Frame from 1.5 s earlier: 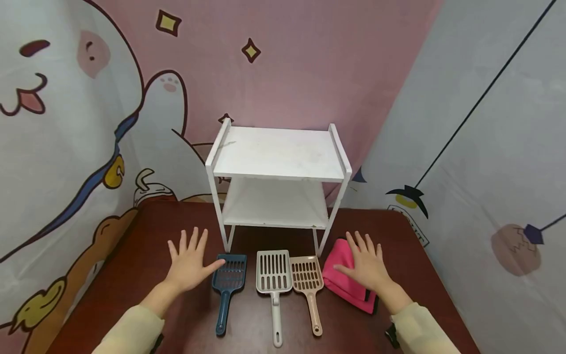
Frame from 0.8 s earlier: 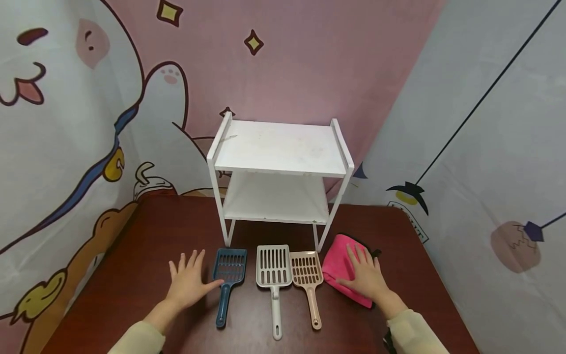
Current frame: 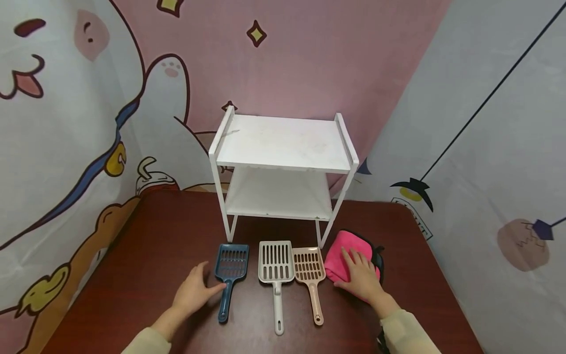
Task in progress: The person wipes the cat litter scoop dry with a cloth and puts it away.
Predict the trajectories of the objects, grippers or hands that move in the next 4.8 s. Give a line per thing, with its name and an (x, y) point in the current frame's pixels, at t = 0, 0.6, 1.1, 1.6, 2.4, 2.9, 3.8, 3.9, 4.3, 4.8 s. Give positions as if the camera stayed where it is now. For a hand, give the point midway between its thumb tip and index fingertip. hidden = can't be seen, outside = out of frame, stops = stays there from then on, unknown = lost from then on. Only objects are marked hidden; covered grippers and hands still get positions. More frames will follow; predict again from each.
blue litter scoop: (231, 270) (231, 270) (231, 270) (229, 267) (232, 265) (241, 263) (268, 268) (269, 268) (280, 267) (281, 271)
pink cloth: (351, 257) (351, 257) (354, 253) (355, 251) (359, 262) (357, 261) (347, 264) (345, 265) (334, 266) (323, 276)
left hand: (221, 274) (227, 283) (230, 293) (226, 292) (221, 286) (226, 283) (249, 283) (251, 282) (261, 279) (266, 281)
right hand: (345, 266) (342, 267) (341, 266) (350, 256) (364, 242) (365, 236) (354, 236) (351, 235) (334, 237) (305, 253)

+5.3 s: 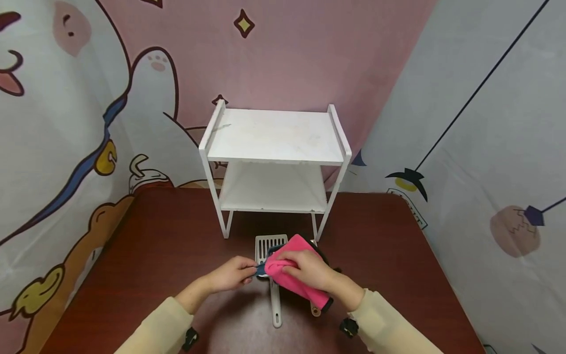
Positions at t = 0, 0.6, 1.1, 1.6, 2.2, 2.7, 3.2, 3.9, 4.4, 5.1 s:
blue litter scoop: (264, 268) (270, 268) (278, 266) (274, 266) (276, 276) (281, 270) (272, 247) stops
pink cloth: (297, 272) (299, 278) (311, 265) (325, 256) (298, 267) (310, 270) (329, 266) (329, 255) (303, 256) (325, 259)
left hand: (263, 276) (265, 279) (264, 275) (255, 274) (266, 277) (264, 277) (254, 260) (253, 255) (261, 256) (255, 257)
right hand: (282, 266) (291, 277) (311, 271) (323, 234) (288, 259) (304, 254) (330, 239) (331, 229) (295, 247) (321, 238)

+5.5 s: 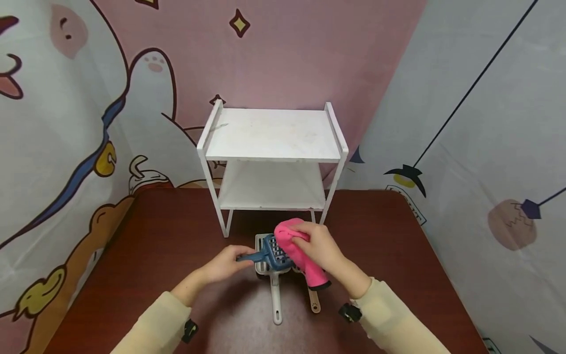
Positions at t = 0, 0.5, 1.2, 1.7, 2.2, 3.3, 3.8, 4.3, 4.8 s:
blue litter scoop: (273, 254) (274, 253) (273, 261) (273, 267) (264, 244) (263, 226) (259, 213) (258, 201) (258, 176)
pink cloth: (300, 253) (302, 253) (312, 253) (311, 265) (326, 261) (332, 261) stops
left hand: (262, 259) (265, 257) (257, 261) (259, 265) (244, 253) (240, 243) (237, 238) (236, 225) (236, 203)
right hand: (296, 235) (297, 245) (310, 231) (303, 246) (322, 236) (332, 233) stops

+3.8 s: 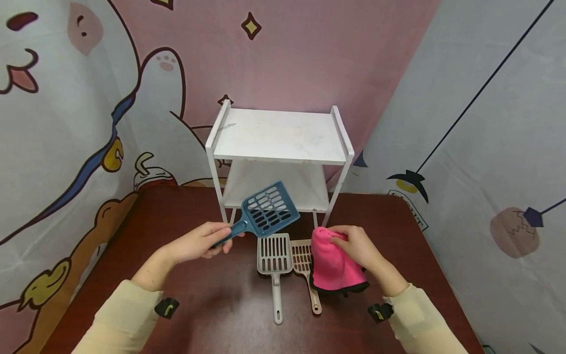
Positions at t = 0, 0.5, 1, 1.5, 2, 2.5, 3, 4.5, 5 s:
blue litter scoop: (264, 212) (264, 200) (266, 175) (259, 146) (254, 138) (250, 139) (250, 138) (245, 128) (244, 124)
left hand: (242, 236) (242, 223) (243, 201) (245, 172) (246, 160) (243, 155) (244, 170) (247, 162) (250, 158)

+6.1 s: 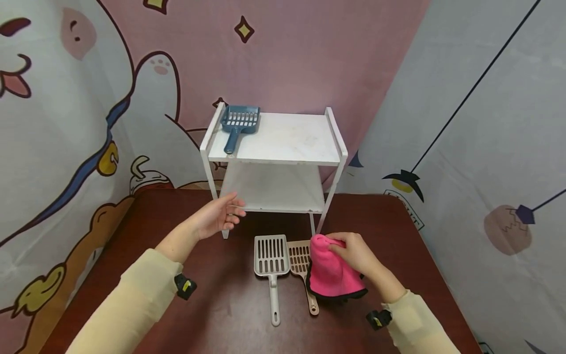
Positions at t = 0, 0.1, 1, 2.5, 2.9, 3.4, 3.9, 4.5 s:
white litter scoop: (272, 265) (272, 265) (272, 265) (271, 265) (267, 263) (263, 256) stops
left hand: (246, 200) (249, 209) (263, 263) (276, 282) (269, 278) (260, 267) (251, 263) (249, 268)

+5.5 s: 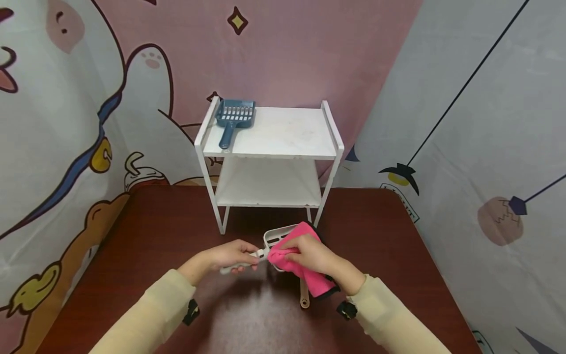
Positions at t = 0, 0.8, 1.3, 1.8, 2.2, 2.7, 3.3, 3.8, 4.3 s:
white litter scoop: (268, 249) (280, 255) (277, 252) (282, 259) (277, 260) (281, 259) (282, 253) (281, 249) (277, 251)
pink cloth: (302, 259) (315, 257) (339, 268) (313, 243) (296, 248) (309, 250) (321, 249) (331, 243) (319, 252)
right hand: (287, 256) (309, 263) (331, 247) (308, 222) (285, 241) (302, 245) (321, 232) (334, 218) (311, 230)

